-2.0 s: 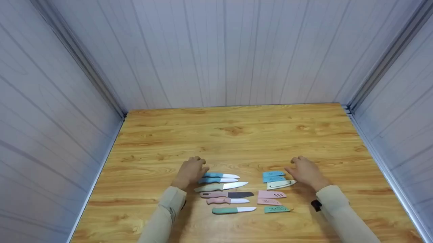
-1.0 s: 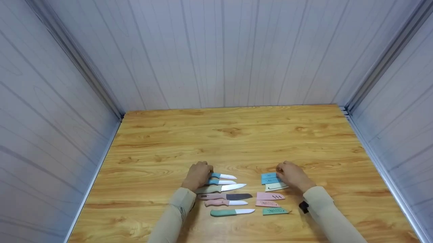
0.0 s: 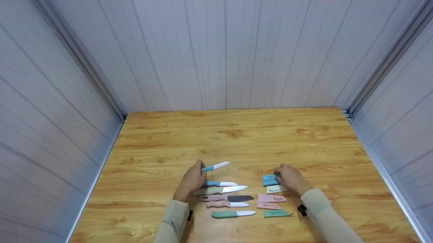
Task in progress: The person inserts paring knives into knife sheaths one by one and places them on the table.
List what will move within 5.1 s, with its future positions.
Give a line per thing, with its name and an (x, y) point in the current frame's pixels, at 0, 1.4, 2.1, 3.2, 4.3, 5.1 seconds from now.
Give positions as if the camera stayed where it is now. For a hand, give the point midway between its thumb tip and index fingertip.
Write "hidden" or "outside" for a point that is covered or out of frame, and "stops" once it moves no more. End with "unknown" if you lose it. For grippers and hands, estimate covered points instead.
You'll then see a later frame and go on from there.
blue-handled paring knife: (212, 167) (230, 172) (237, 173) (240, 175) (245, 177) (247, 180)
blue knife sheath: (273, 178) (269, 165) (267, 168) (266, 172) (263, 176) (259, 179)
left hand: (203, 168) (224, 174) (231, 175) (234, 179) (240, 180) (241, 182)
right hand: (273, 175) (267, 164) (265, 167) (263, 172) (260, 176) (256, 178)

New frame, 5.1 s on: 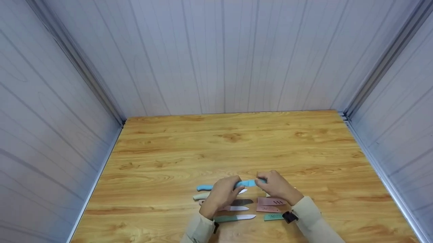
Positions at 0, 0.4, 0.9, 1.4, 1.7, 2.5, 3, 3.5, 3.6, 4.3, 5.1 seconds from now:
blue-handled paring knife: (246, 183) (246, 185) (241, 175) (215, 156) (210, 150) (205, 153) stops
blue knife sheath: (258, 182) (257, 183) (252, 169) (222, 147) (214, 140) (205, 144) stops
blue-handled paring knife: (214, 188) (214, 188) (214, 188) (214, 188) (214, 188) (214, 188) (214, 188) (214, 188) (214, 188) (214, 188) (215, 177)
left hand: (241, 186) (241, 188) (233, 179) (211, 160) (209, 153) (205, 156) (203, 155) (205, 173) (206, 180) (207, 186) (205, 177)
right hand: (256, 181) (255, 182) (260, 175) (269, 179) (269, 181) (275, 183) (278, 183) (284, 183) (284, 182) (269, 181) (270, 185)

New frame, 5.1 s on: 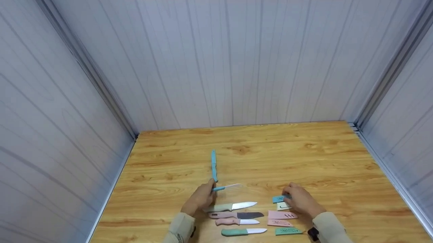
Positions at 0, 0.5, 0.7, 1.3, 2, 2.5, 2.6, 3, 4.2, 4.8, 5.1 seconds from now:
blue-handled paring knife: (223, 188) (221, 184) (223, 185) (230, 182) (241, 185) (245, 186) (244, 186) (244, 188) (246, 190) (249, 191) (250, 190)
blue knife sheath: (282, 198) (281, 196) (283, 193) (282, 183) (276, 182) (275, 184) (274, 183) (273, 185) (272, 187) stops
left hand: (214, 189) (214, 186) (217, 187) (225, 184) (236, 186) (239, 187) (240, 187) (240, 189) (243, 190) stops
right hand: (280, 197) (280, 197) (280, 194) (279, 184) (274, 181) (272, 182) (271, 183) (270, 184) (266, 186) stops

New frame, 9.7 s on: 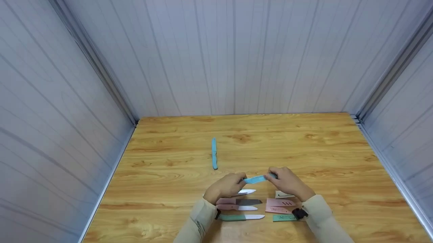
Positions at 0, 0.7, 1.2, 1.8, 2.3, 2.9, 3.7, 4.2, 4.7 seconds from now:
blue-handled paring knife: (251, 180) (234, 162) (228, 157) (228, 157) (228, 154) stops
blue knife sheath: (263, 178) (244, 155) (234, 148) (232, 147) (227, 144) stops
left hand: (245, 181) (229, 166) (229, 156) (226, 160) (228, 163) (227, 156) (224, 182) (219, 191) (219, 191)
right hand: (264, 177) (275, 177) (277, 180) (282, 182) (282, 182) (283, 184) (288, 184) (290, 185) (286, 189)

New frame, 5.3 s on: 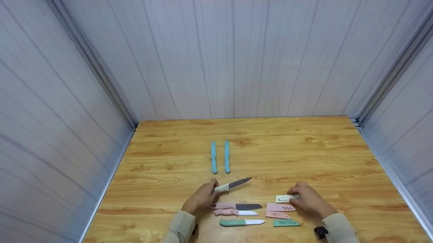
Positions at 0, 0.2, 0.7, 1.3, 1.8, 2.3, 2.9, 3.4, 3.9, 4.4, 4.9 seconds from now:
cream-handled steel knife: (227, 186) (225, 183) (224, 181) (232, 182) (241, 184) (243, 185) (243, 186) (247, 188) (248, 187) stops
cream knife sheath: (288, 198) (288, 198) (288, 197) (284, 185) (282, 181) (282, 181) (282, 183) (281, 186) stops
left hand: (217, 189) (216, 186) (215, 183) (224, 185) (233, 185) (235, 185) (236, 186) (238, 191) (241, 189) (245, 189) (246, 188)
right hand: (286, 196) (286, 197) (287, 197) (284, 186) (281, 179) (279, 180) (275, 183) (273, 184) stops

